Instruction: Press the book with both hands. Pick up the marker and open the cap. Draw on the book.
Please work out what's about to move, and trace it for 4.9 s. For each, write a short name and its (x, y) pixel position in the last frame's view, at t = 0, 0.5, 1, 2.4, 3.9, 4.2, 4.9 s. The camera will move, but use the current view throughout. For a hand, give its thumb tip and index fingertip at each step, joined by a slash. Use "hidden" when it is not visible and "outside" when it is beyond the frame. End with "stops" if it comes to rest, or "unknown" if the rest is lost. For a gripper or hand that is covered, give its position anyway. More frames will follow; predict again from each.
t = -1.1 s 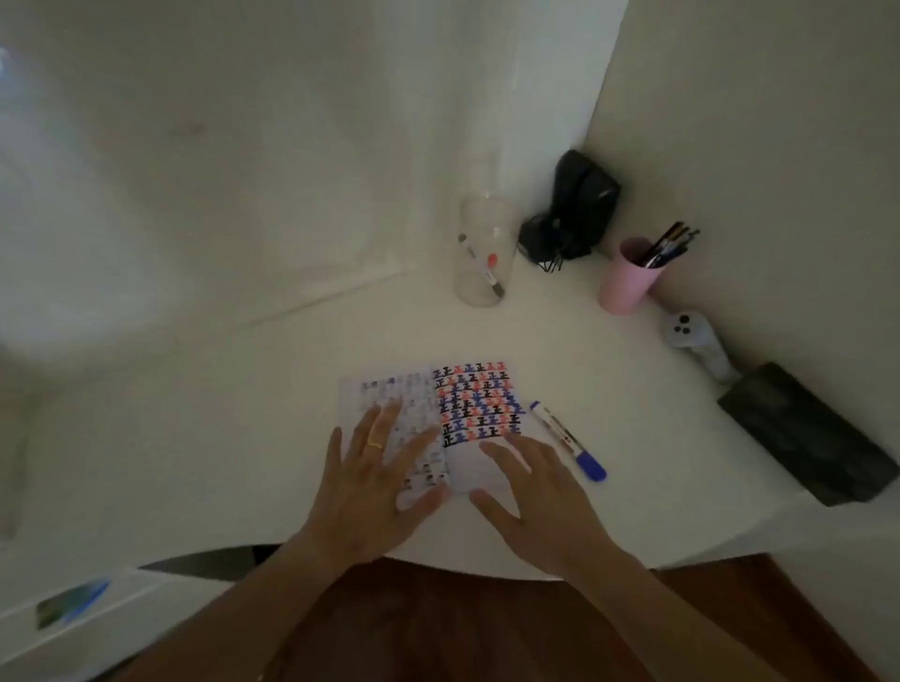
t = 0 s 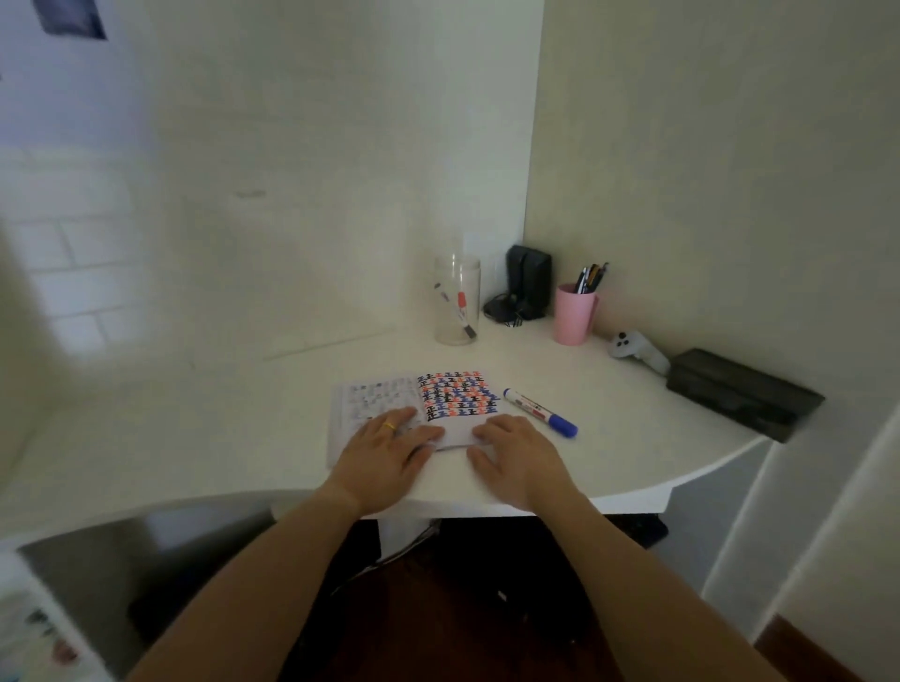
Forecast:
white marker with blue end: (540, 412) (526, 398) (452, 347) (515, 338) (476, 391) (474, 393) (481, 390)
blue marker cap: (562, 426) (510, 398) (460, 371) (410, 364) (418, 402) stops
left hand: (426, 446)/(437, 429) (438, 431)/(439, 425) (430, 386)/(434, 386) (415, 363)/(406, 375) (421, 408)/(433, 400) stops
right hand: (473, 448)/(477, 434) (543, 407)/(536, 394) (449, 352)/(442, 357) (499, 330)/(493, 341) (447, 403)/(446, 403) (443, 405)/(442, 403) (452, 404)/(450, 403)

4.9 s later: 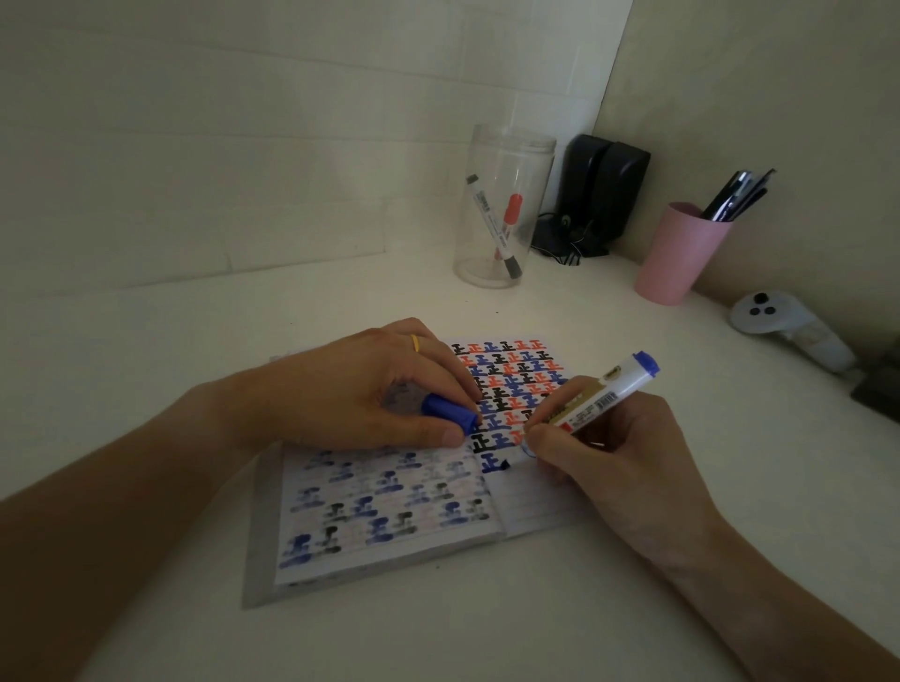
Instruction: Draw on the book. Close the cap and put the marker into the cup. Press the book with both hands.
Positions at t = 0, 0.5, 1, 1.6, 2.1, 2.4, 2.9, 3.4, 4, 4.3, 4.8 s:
white marker with blue end: (591, 405) (571, 297) (538, 307) (522, 303) (515, 312) (515, 311) (489, 330) (539, 32) (502, 191) (508, 199) (524, 217)
blue marker cap: (450, 413) (448, 383) (431, 306) (434, 303) (434, 297) (433, 283) (464, 281) outside (511, 158) (519, 163) (536, 176)
left hand: (462, 433)/(482, 407) (454, 390)/(481, 370) (428, 321)/(428, 296) (427, 300)/(439, 292) (433, 304)/(442, 283) (423, 281)/(441, 276) (436, 298)/(435, 227) (383, 291)/(387, 274) (379, 285)/(383, 268) (386, 291)/(383, 268) (424, 554)/(401, 447)
right hand: (530, 430)/(530, 433) (546, 286)/(545, 265) (523, 306)/(515, 298) (524, 304)/(505, 294) (510, 320)/(494, 297) (513, 313)/(495, 300) (485, 341)/(481, 306) (545, 31)/outside (524, 116)/(522, 122) (504, 168)/(509, 176) (590, 517)/(597, 464)

